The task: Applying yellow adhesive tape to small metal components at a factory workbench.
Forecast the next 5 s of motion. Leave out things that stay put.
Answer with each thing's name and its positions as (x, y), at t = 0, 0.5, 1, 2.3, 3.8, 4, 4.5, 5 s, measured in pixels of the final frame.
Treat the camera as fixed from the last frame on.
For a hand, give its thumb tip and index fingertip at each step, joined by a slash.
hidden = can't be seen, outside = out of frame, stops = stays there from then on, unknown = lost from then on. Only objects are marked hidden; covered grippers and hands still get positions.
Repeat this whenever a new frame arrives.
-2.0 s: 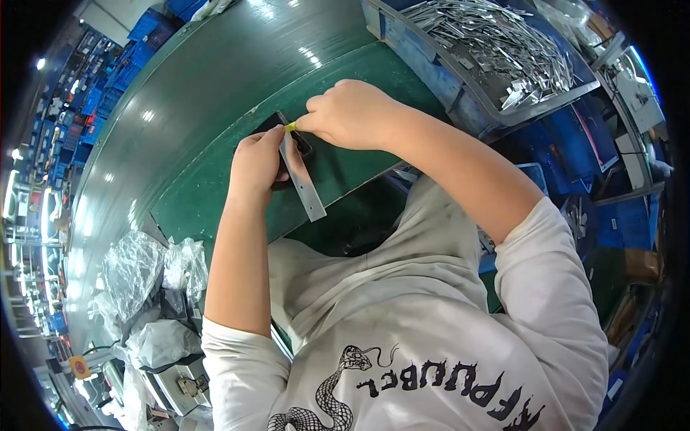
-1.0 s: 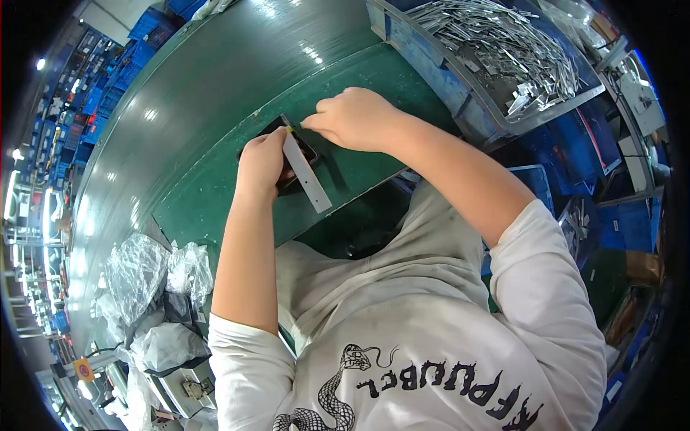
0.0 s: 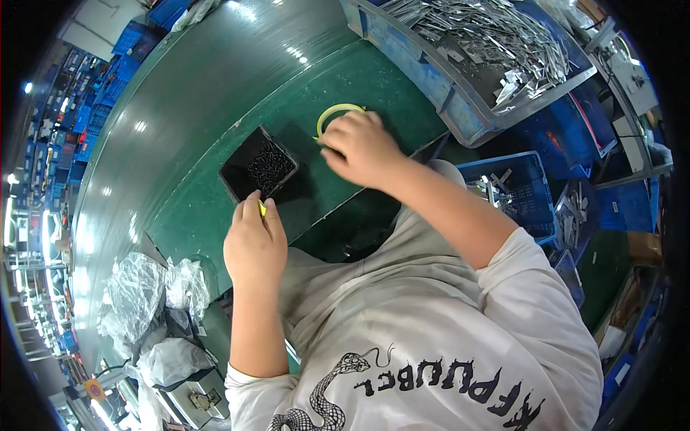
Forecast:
flat metal strip: (262, 209) (266, 212) (253, 231) (304, 277) (388, 237) (386, 238) stops
black bin of small black parts: (260, 166) (260, 173) (258, 185) (273, 194) stops
left hand: (266, 201)/(256, 193) (271, 206)/(261, 200) (259, 224)/(256, 219) (280, 277)/(311, 248) (273, 155)/(269, 148) (271, 153)/(268, 147) (269, 153)/(265, 149) (268, 145)/(265, 139)
right hand: (326, 156)/(322, 142) (309, 169)/(305, 156) (305, 190)/(302, 180) (328, 298)/(327, 284) (390, 256)/(410, 254) (391, 257)/(400, 252) stops

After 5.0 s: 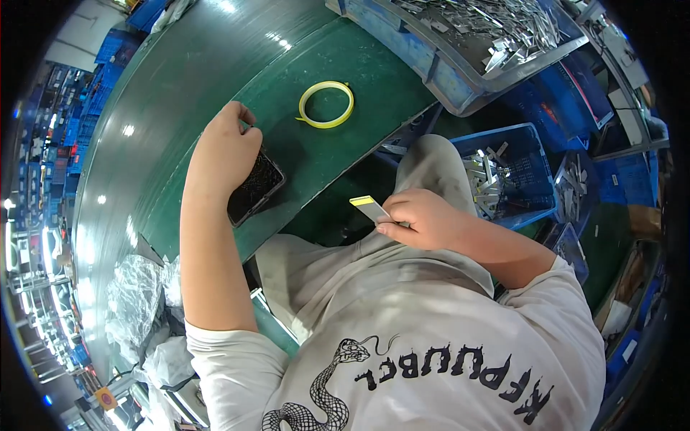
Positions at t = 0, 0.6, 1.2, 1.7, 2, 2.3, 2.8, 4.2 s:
flat metal strip: (375, 213) (375, 212) (374, 215) (373, 214) (374, 214) (374, 214) (483, 176) hidden
left hand: (248, 131)/(245, 125) (246, 131)/(240, 123) (246, 123)/(241, 116) (248, 132)/(247, 123) (249, 127)/(247, 123) (250, 126)/(243, 127) (261, 218)/(257, 221) (270, 242)/(265, 247)
right hand: (382, 232)/(397, 229) (383, 231)/(394, 227) (381, 232)/(401, 229) (381, 232)/(402, 228) (382, 232)/(403, 228) (381, 231)/(401, 227) (475, 181)/(477, 187) (442, 63)/(447, 62)

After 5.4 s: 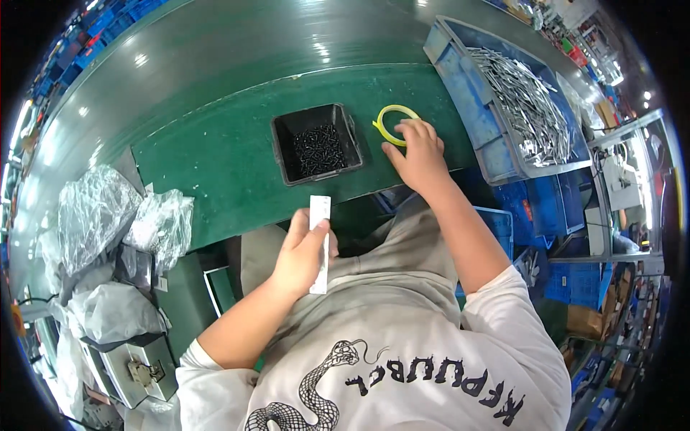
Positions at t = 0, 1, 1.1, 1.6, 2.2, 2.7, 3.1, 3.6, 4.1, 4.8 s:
yellow tape roll: (398, 125) (374, 231) (373, 231) (369, 231) (365, 234) (364, 235) (363, 237) (374, 232) stops
flat metal strip: (319, 244) (338, 243) (338, 243) (338, 242) (332, 241) (332, 241) (332, 241) (332, 241) (328, 243) (327, 246)
left hand: (324, 222)/(326, 222) (346, 245)/(345, 245) (346, 246)/(344, 248) (340, 237)/(341, 249) (341, 233)/(338, 253) (343, 234)/(337, 255) (340, 230)/(337, 258) (340, 241)/(345, 242) (331, 237)/(331, 243) (343, 253)/(330, 236)
right hand: (395, 146)/(402, 138) (388, 248)/(388, 242) (385, 248)/(385, 244) (379, 247)/(381, 243) (373, 251)/(377, 245) unknown

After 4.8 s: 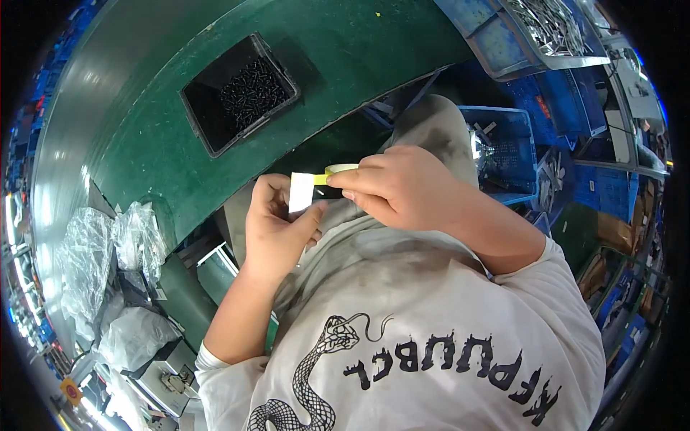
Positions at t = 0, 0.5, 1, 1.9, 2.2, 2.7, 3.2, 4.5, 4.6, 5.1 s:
yellow tape roll: (348, 173) (351, 166) (345, 169) (349, 168) (347, 169) (370, 153) (284, 58) (342, 48) (350, 51) (354, 53)
flat metal strip: (300, 203) (292, 199) (295, 204) (298, 205) (300, 207) (307, 212) (267, 140) (247, 131) (246, 156) (332, 161)
left hand: (322, 205)/(301, 189) (291, 186)/(304, 182) (287, 189)/(304, 183) (291, 190)/(306, 186) (292, 194)/(306, 188) (294, 166)/(315, 182) (248, 55)/(268, 78) (233, 52)/(248, 70) (225, 59)/(239, 81) (354, 145)/(362, 151)
right hand: (353, 196)/(337, 182) (352, 192)/(331, 176) (352, 193)/(329, 176) (357, 195)/(333, 175) (356, 193)/(332, 176) (370, 182)/(339, 167) (323, 65)/(293, 66) (330, 81)/(309, 73) (339, 90)/(318, 73) (350, 244)/(336, 217)

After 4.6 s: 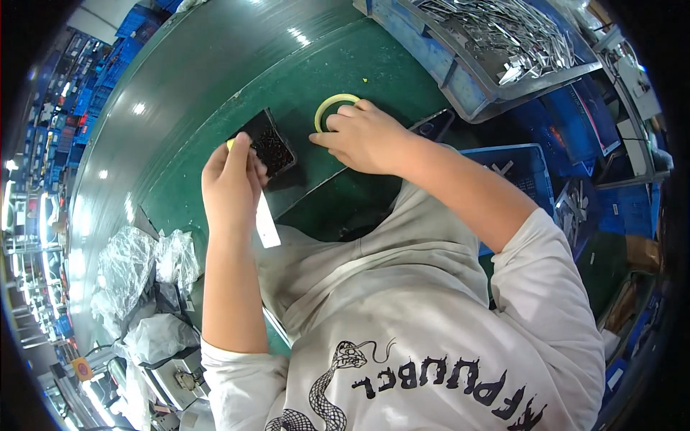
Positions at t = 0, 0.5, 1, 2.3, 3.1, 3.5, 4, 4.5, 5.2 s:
yellow tape roll: (341, 117) (342, 119) (342, 119) (342, 119) (342, 119) (342, 119) (342, 119) (342, 119) (337, 173)
flat metal strip: (260, 205) (323, 210) (361, 223) hidden hidden hidden hidden hidden hidden
flat metal strip: hidden hidden hidden hidden hidden hidden (491, 13) (321, 235) (289, 225)
left hand: (243, 134)/(254, 150) (330, 198)/(341, 201) (361, 201)/(380, 203) (333, 250)/(325, 246) (333, 251)/(326, 245) (333, 251)/(325, 245) (339, 252)/(331, 245) (326, 244)/(339, 231) (315, 232)/(304, 233)
right hand: (336, 151)/(319, 138) (340, 276)/(333, 255) (364, 257)/(367, 250) (521, 67)/(506, 60) (524, 70)/(516, 61) (519, 65)/(512, 56) outside/(510, 3) (319, 216)/(325, 211) (356, 204)/(350, 197)

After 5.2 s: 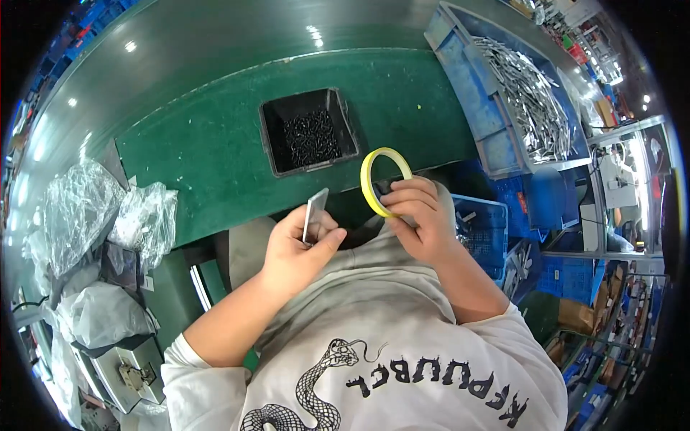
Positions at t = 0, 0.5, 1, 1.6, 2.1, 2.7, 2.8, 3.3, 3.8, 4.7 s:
yellow tape roll: (386, 182) (366, 213) (365, 213) (366, 216) (366, 219) (365, 216) (370, 211) (363, 220) (365, 228) (365, 229)
flat metal strip: (315, 218) (310, 230) (314, 232) (314, 233) (321, 238) (323, 232) (326, 233) (327, 231) (337, 239) (340, 240)
left hand: (341, 233)/(331, 231) (342, 245)/(332, 228) (342, 245)/(337, 226) (340, 246)/(335, 231) (335, 246)/(334, 238) (335, 240)/(333, 235) (338, 243)/(336, 238) (344, 248)/(344, 245) (337, 227)/(353, 255) (344, 233)/(353, 258)
right hand: (389, 217)/(390, 209) (374, 252)/(376, 245) (373, 253)/(373, 246) unknown

